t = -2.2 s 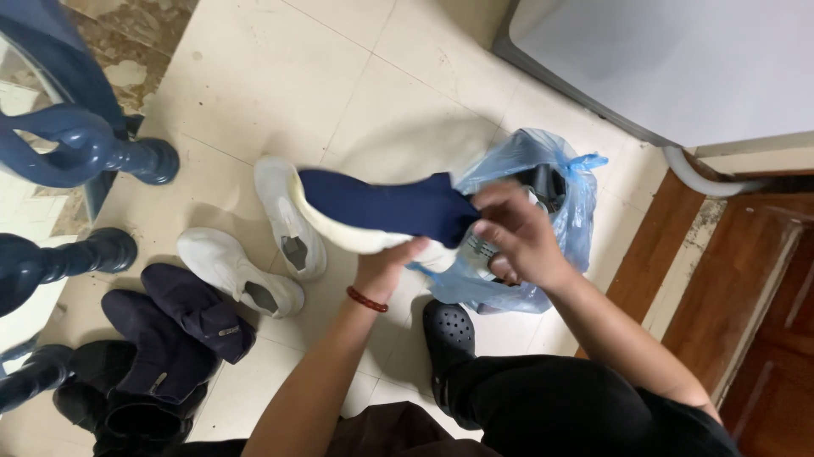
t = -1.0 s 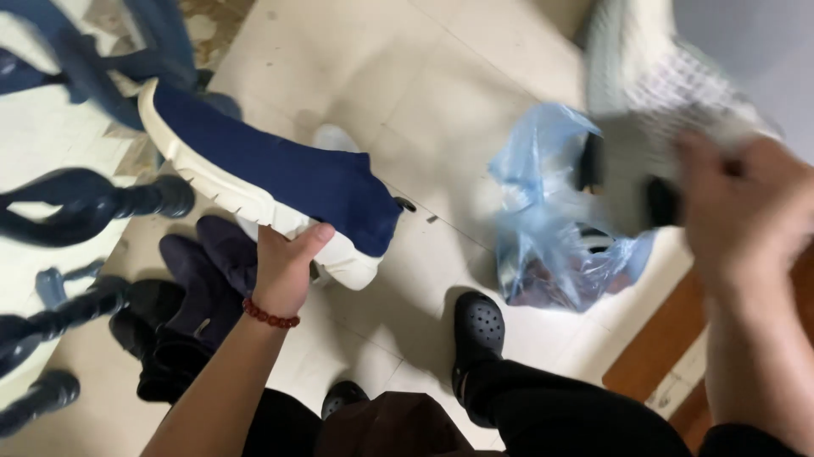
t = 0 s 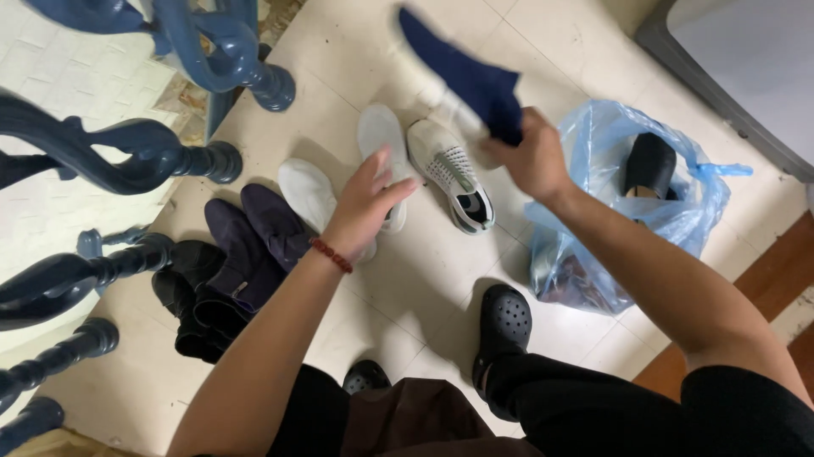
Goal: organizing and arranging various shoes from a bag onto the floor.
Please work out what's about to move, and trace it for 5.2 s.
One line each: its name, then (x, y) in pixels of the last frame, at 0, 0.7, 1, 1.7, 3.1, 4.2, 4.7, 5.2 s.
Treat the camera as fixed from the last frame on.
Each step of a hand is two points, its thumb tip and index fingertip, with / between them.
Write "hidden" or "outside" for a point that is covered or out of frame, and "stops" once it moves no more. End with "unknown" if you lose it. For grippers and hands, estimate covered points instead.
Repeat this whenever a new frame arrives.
navy slip-on sneaker with white sole: (460, 79) (500, 101) stops
white sneaker with green trim: (450, 174) (447, 164) (457, 175) (414, 154) (384, 77) stops
small pale scrap: hidden hidden hidden hidden (495, 202) (449, 239) (355, 229) hidden
left hand: (409, 184)/(388, 155) (403, 227)/(393, 205) (398, 223)/(390, 203) (426, 214)/(412, 182) (361, 212)/(362, 202) (427, 286)/(420, 232) (330, 256)/(323, 234) outside
right hand: (479, 150)/(491, 141) (469, 226)/(474, 208) (483, 215)/(483, 196) (488, 210)/(462, 189) (507, 202)/(506, 188) (471, 248)/(465, 228) (454, 207)/(446, 203) unknown

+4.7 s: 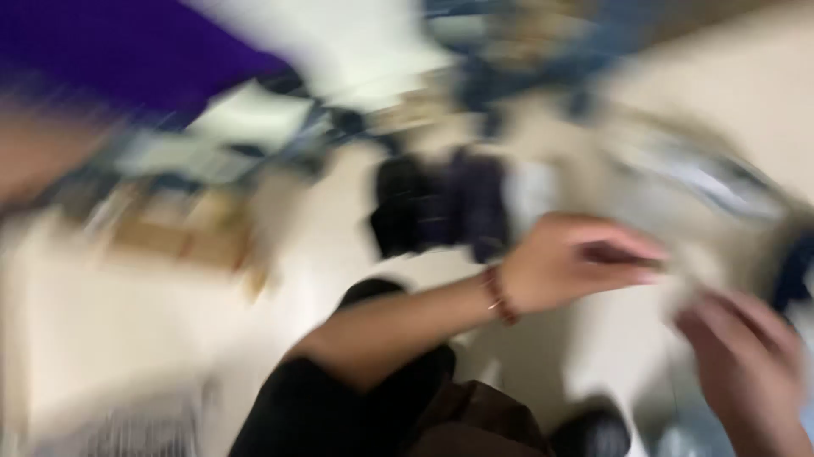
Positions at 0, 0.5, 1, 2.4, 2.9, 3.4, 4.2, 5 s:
black pointed mule: hidden hidden hidden outside outside (794, 327) (655, 288) (633, 302)
left hand: (626, 268)/(633, 248) (136, 279)/(137, 276) (178, 246)/(182, 252) outside outside (782, 373)/(781, 315) (667, 328)/(667, 295) (753, 402)/(754, 385)

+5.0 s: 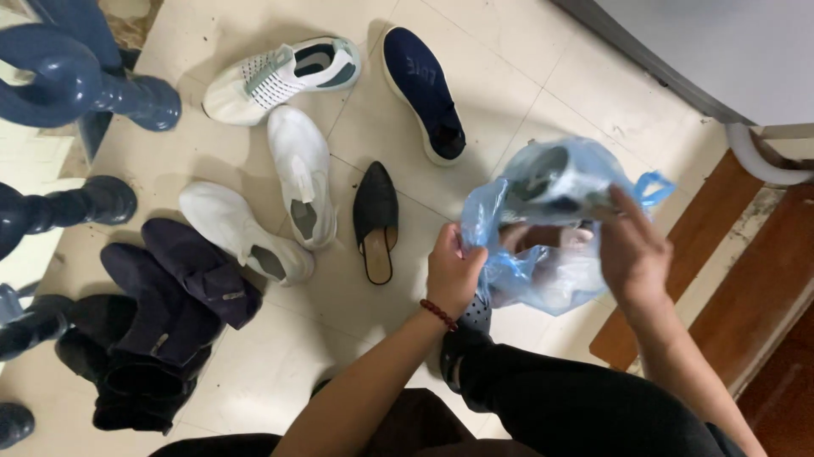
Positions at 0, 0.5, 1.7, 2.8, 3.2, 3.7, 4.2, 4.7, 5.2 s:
white sneaker with green trim: (281, 79) (281, 79) (281, 79) (281, 79) (281, 79) (281, 79) (294, 62) (110, 336) (107, 443)
white sneaker with green trim: (566, 188) (605, 181) (387, 180) (276, 163) (270, 164) (267, 164) (261, 154) outside outside
blue plastic bag: (553, 231) (523, 228) stops
plain white slip-on shoe: (301, 175) (301, 175) (308, 178) (245, 202) (242, 195) stops
left hand: (481, 246)/(474, 230) (464, 246)/(433, 218) (331, 239)/(309, 240) (302, 245)/(297, 262) (268, 272)/(262, 261) (134, 397)/(97, 406) (81, 379)/(67, 371) outside outside
right hand: (608, 212)/(606, 205) (742, 192)/(734, 185) (444, 156)/(452, 158) (324, 188)/(299, 160) (316, 182)/(288, 139) (320, 172)/(290, 142) (305, 144)/(318, 133) outside outside

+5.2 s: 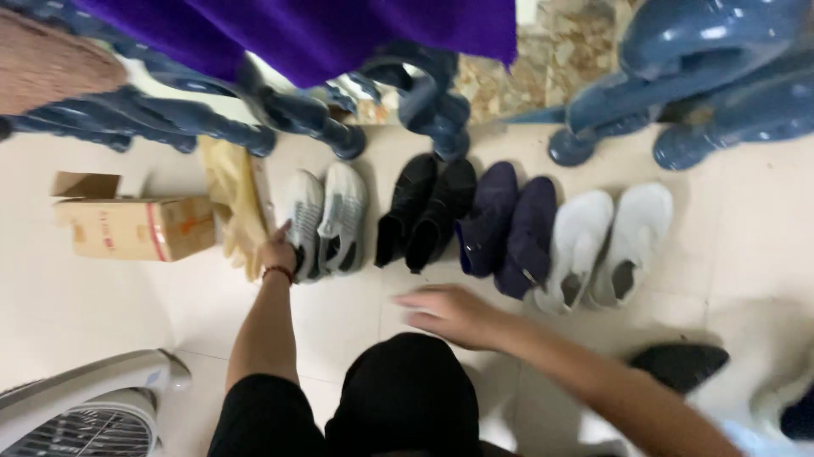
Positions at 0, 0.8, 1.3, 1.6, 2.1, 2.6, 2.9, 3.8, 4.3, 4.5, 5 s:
white sneaker with green trim: (303, 222) (347, 188) stops
left hand: (285, 239)/(288, 220) (743, 423)/(782, 427) outside outside outside outside outside outside outside outside outside
right hand: (416, 328)/(401, 299) outside outside outside outside outside outside outside outside outside outside

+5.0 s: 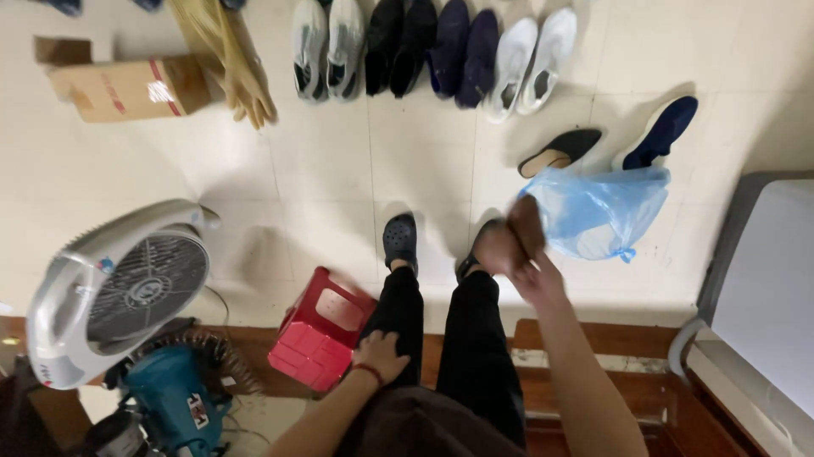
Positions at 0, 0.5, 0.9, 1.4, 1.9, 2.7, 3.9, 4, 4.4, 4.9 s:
blue plastic bag: (594, 212) (594, 212) (594, 212) (581, 207) (569, 315) (527, 413) (546, 352) (512, 328) (336, 317) (357, 297)
black pointed mule: hidden hidden hidden hidden hidden hidden (534, 420) outside (534, 271) (495, 195)
pair of brown leather mules: (511, 239) (421, 145) (409, 146) stops
left hand: (409, 358)/(394, 337) (486, 315)/(476, 312) (485, 301)/(479, 292) (476, 298)/(469, 288) (576, 365)/(567, 325) outside/(476, 396) (449, 359)/(413, 317) (436, 322)/(406, 301) (315, 347)/(293, 337) (354, 354)/(329, 348)
right hand: (539, 253)/(527, 250) (445, 160)/(433, 161) (512, 213)/(522, 204) (584, 227)/(583, 228) (639, 385)/(615, 358) (538, 343)/(533, 320) (580, 363)/(553, 351) (554, 393)/(516, 383) (571, 282)/(550, 280) (505, 214)/(495, 207)

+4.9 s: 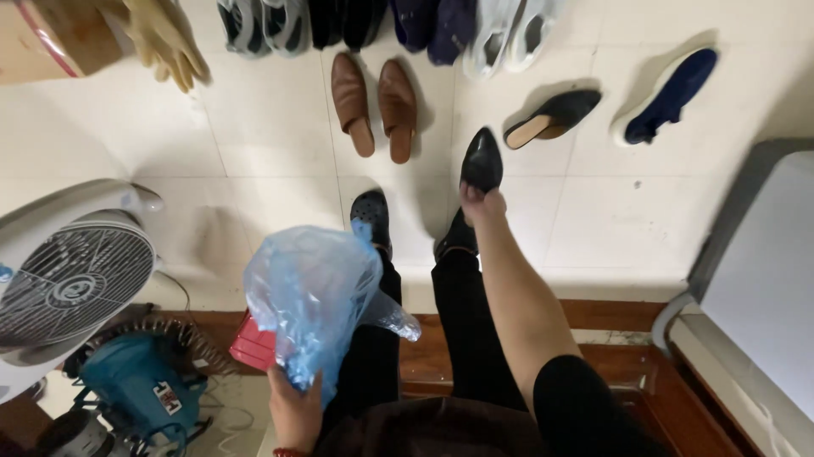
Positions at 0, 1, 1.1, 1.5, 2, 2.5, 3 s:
navy slip-on sneaker with white sole: (665, 96) (665, 96) (665, 96) (665, 96) (665, 96) (638, 123) (625, 185)
blue plastic bag: (315, 305) (360, 263) (362, 263) (350, 268) (338, 275) (333, 270) (284, 278)
black pointed mule: (553, 118) (492, 163) (465, 174) (449, 112) stops
black pointed mule: (481, 168) (476, 117) (476, 117) (476, 117) (483, 115) (484, 122) (484, 122)
left hand: (314, 371)/(286, 364) (347, 351)/(324, 333) (346, 350)/(322, 332) (335, 354)/(316, 341) (319, 370)/(292, 356) (315, 352)/(287, 342) (242, 323)/(221, 325)
right hand: (493, 187)/(481, 179) (489, 180)/(489, 179) (466, 183)/(464, 182) (437, 127)/(443, 119) (464, 136)/(464, 142) (623, 152)/(636, 142) (626, 241)/(645, 226)

